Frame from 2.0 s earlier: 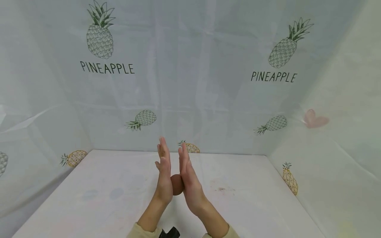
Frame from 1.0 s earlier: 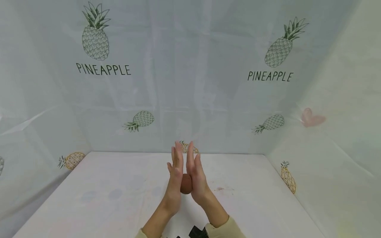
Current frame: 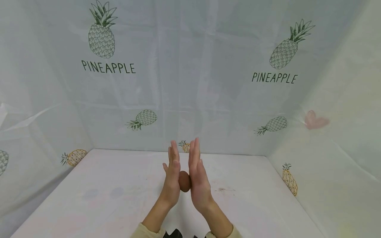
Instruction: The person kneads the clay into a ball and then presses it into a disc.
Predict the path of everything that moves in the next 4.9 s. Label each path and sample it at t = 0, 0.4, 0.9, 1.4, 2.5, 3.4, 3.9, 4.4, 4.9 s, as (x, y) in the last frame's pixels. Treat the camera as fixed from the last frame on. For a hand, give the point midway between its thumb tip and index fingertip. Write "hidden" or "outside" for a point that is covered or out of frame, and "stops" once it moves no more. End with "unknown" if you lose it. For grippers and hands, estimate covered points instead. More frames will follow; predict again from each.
brown clay ball: (185, 181) (195, 181) (196, 181) (181, 181) (195, 181) (179, 182) (191, 182) (193, 182) (179, 183)
left hand: (173, 152) (186, 159) (188, 160) (167, 150) (185, 158) (166, 149) (180, 155) (182, 157) (165, 149)
right hand: (199, 150) (213, 144) (209, 144) (188, 152) (206, 144) (189, 152) (205, 146) (204, 146) (189, 152)

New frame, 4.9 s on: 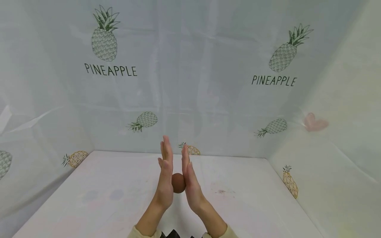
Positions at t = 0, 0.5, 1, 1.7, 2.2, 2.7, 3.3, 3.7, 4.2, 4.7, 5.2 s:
brown clay ball: (178, 183) (185, 183) (192, 184) (176, 185) (182, 183) (197, 184) (182, 185) (178, 185) (190, 186) (192, 186) (179, 187)
left hand: (165, 150) (173, 153) (183, 158) (162, 149) (169, 152) (187, 161) (170, 152) (165, 150) (180, 157) (182, 158) (166, 150)
right hand: (189, 154) (195, 152) (204, 147) (186, 156) (194, 152) (213, 145) (191, 153) (191, 154) (204, 148) (202, 148) (188, 155)

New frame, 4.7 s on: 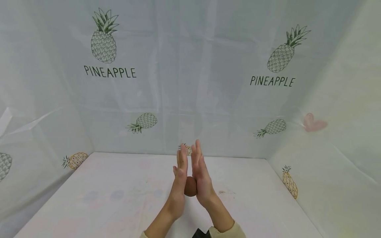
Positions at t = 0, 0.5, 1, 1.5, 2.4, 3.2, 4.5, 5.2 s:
brown clay ball: (190, 186) (178, 188) (180, 188) (191, 188) (173, 188) (190, 187) (191, 188) (180, 188)
left hand: (181, 159) (165, 151) (168, 153) (182, 159) (158, 148) (182, 159) (183, 160) (168, 153)
right hand: (201, 148) (187, 155) (189, 155) (204, 149) (184, 156) (200, 150) (202, 149) (190, 155)

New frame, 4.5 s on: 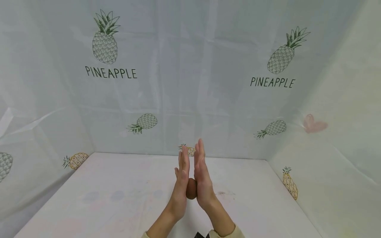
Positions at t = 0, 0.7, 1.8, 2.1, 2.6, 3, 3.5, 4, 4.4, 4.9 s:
brown clay ball: (191, 188) (180, 188) (191, 188) (182, 189) (178, 188) (191, 188) (197, 187) (177, 189) (180, 187) (190, 189)
left hand: (183, 161) (168, 153) (182, 161) (170, 155) (164, 153) (182, 160) (187, 163) (161, 152) (167, 154) (180, 159)
right hand: (202, 149) (190, 156) (204, 148) (192, 153) (193, 154) (209, 148) (212, 146) (188, 155) (196, 152) (203, 149)

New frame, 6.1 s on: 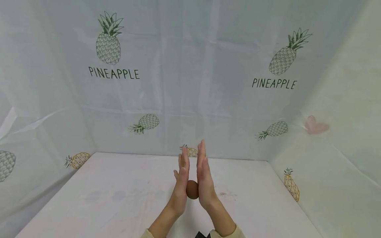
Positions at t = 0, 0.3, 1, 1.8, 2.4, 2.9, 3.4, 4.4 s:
brown clay ball: (192, 189) (196, 190) (181, 190) (189, 189) (187, 188) (181, 188) (193, 188) (182, 188)
left hand: (184, 160) (188, 162) (170, 153) (179, 158) (176, 156) (167, 153) (181, 159) (168, 153)
right hand: (205, 150) (208, 149) (189, 156) (201, 151) (196, 153) (193, 155) (208, 150) (194, 154)

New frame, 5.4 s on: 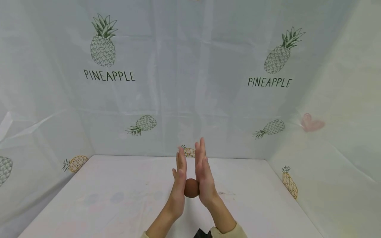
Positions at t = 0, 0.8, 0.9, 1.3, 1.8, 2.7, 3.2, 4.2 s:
brown clay ball: (192, 188) (176, 189) (177, 189) (186, 189) (195, 188) (179, 190) (189, 190) (180, 190)
left hand: (181, 160) (163, 153) (164, 153) (174, 158) (183, 162) (166, 154) (178, 160) (167, 154)
right hand: (205, 148) (187, 157) (187, 157) (199, 152) (209, 147) (188, 156) (203, 150) (190, 156)

